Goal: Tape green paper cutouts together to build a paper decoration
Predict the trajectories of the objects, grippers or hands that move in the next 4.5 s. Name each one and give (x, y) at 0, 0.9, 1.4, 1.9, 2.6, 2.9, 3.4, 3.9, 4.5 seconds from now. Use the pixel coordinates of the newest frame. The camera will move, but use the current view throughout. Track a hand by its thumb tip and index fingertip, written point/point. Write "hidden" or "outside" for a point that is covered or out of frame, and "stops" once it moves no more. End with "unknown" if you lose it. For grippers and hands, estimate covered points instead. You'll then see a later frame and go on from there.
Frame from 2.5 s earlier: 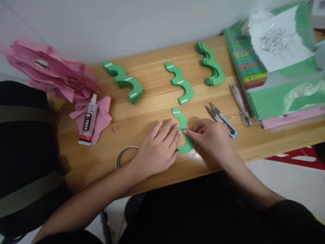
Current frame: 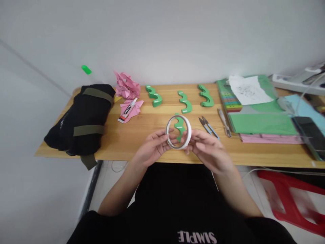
white tape roll: (179, 132) (188, 152) (188, 167) (176, 136) (180, 124) (180, 124) (161, 122) (153, 128) (146, 133)
blue-handled thread snips: (209, 128) (209, 128) (209, 128) (207, 127) (201, 116) (198, 113) (197, 114) (198, 118) (199, 121)
small white tape piece: hidden hidden hidden hidden hidden hidden (167, 103) (168, 115) (183, 125)
left hand: (171, 137)/(173, 131) (179, 144)/(185, 137) (194, 158)/(198, 156) (186, 135)/(184, 119) (192, 117)/(189, 100) (192, 116)/(189, 100) (168, 122)/(168, 101) (166, 123)/(168, 114) (175, 123)/(178, 124)
right hand: (196, 143)/(189, 135) (203, 122)/(192, 159) (205, 121)/(197, 172) (208, 127)/(209, 123) (202, 107)/(200, 125) (196, 103)/(198, 122) (195, 108)/(199, 124) (197, 113)/(189, 126) (184, 123)/(185, 129)

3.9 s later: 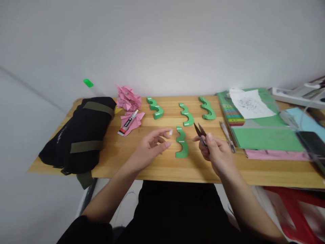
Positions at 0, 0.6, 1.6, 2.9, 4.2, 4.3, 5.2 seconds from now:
white tape roll: (155, 143) (147, 147) stops
blue-handled thread snips: (202, 136) (204, 141) (201, 144) (194, 140) (204, 149) (196, 153) (183, 151)
small white tape piece: (170, 133) (186, 145) (189, 131) (187, 133) (178, 161) (172, 159) (177, 156)
left hand: (169, 142)/(170, 131) (178, 143)/(181, 144) (191, 132)/(187, 135) (190, 134)/(186, 137) (179, 159)/(175, 164) (173, 163)/(172, 164) (183, 180)/(177, 174)
right hand: (202, 133)/(192, 143) (188, 145)/(188, 149) (208, 138)/(189, 146) (197, 139)/(189, 153) (195, 152)/(200, 158) (190, 155)/(195, 161) (179, 154)/(182, 159)

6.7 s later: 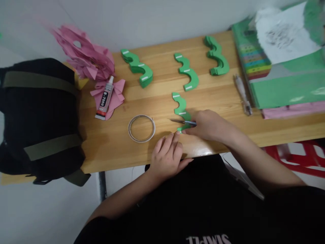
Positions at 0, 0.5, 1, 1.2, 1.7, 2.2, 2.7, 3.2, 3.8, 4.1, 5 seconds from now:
blue-handled thread snips: (185, 123) (228, 102) (224, 105) (226, 105) stops
wavy green paper cutout: (181, 113) (183, 114) (179, 108) (185, 76) (188, 70) (190, 62) (188, 63) stops
wavy green paper cutout: hidden hidden hidden hidden (228, 45) (224, 50) (274, 27) (232, 97) (194, 119) (194, 119) (189, 116)
small white tape strip: hidden hidden hidden hidden hidden hidden hidden hidden hidden (192, 109) (188, 116)
left hand: (194, 158)/(181, 146) (178, 135)/(181, 129) (176, 127)/(175, 120) (184, 96)/(180, 83) (185, 91)/(189, 76) (178, 85)/(177, 65) (185, 82)/(185, 60) (192, 83)/(189, 57) (177, 113)/(174, 93) (192, 129)/(192, 114) (187, 133)/(187, 122)
right hand: (184, 129)/(191, 128) (228, 109)/(226, 103) (224, 112)/(222, 109) (224, 107)/(223, 104) (221, 61)/(223, 60) (223, 60)/(222, 61) (258, 47)/(254, 47) (224, 104)/(219, 101) (228, 97)/(225, 97) (215, 109)/(205, 112) (193, 115)/(194, 120)

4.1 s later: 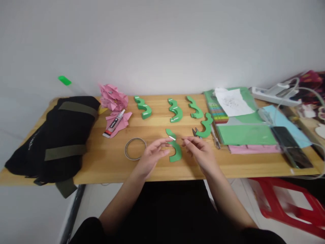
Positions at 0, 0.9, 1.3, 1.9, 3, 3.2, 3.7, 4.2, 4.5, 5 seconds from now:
white tape roll: (136, 149) (136, 149) (136, 149) (136, 149) (136, 149) (136, 149) (136, 149) (134, 151) (141, 150) (162, 167)
small white tape strip: (172, 138) (173, 144) (172, 146) hidden hidden hidden (171, 141) (171, 141) hidden hidden
left hand: (170, 151)/(171, 141) (171, 157)/(171, 148) (171, 158)/(171, 147) (171, 146)/(171, 141) (170, 143)/(168, 132) (169, 143)/(167, 132) (150, 131)/(152, 126) (124, 161)/(135, 162) (139, 162)/(141, 160) (169, 179)/(169, 164)
right hand: (185, 139)/(183, 141) (176, 143)/(177, 147) (175, 144)/(176, 148) (170, 130)/(171, 134) (170, 132)/(171, 135) (171, 132)/(175, 135) (192, 135)/(192, 135) (204, 148)/(202, 144) (186, 151)/(183, 145) (170, 157)/(163, 150)

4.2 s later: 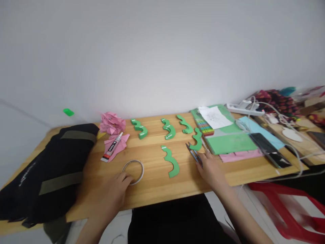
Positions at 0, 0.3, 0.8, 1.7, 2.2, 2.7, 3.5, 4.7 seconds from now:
white tape roll: (133, 172) (141, 169) (163, 181) (166, 165) (167, 165) (167, 170) (174, 169) (182, 183)
left hand: (124, 184)/(134, 184) (140, 182)/(142, 180) (170, 190)/(168, 177) (167, 183)/(168, 160) (172, 181)/(170, 157) (177, 185)/(169, 149) (172, 170)/(172, 152) (193, 174)/(181, 140)
right hand: (199, 161)/(197, 157) (182, 164)/(179, 158) (169, 171)/(162, 165) (173, 170)/(166, 153) (168, 172)/(163, 166) (178, 161)/(171, 152) (179, 153)/(177, 158) (196, 141)/(177, 138)

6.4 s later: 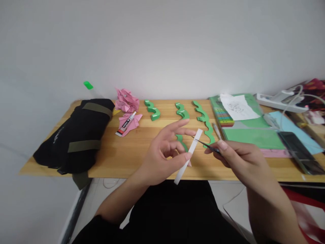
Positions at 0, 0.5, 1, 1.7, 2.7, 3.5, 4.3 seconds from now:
white tape roll: (184, 166) (183, 164) (186, 164) (186, 167) (186, 154) (173, 154) hidden
blue-handled thread snips: (210, 147) (208, 145) (205, 145) (205, 152) (203, 142) (197, 132) (190, 144)
small white tape piece: hidden hidden hidden (195, 144) (188, 133) (181, 133) (183, 130)
left hand: (193, 155)/(190, 121) (192, 153)/(190, 122) (190, 149)/(187, 120) (194, 142)/(189, 145) (191, 132)/(185, 136) (183, 133)/(178, 138) (188, 131)/(182, 136)
right hand: (216, 144)/(207, 157) (210, 141)/(205, 155) (209, 140)/(205, 155) (212, 148)/(232, 164) (208, 139)/(214, 153) (199, 126)/(197, 139) (194, 139)/(188, 154)

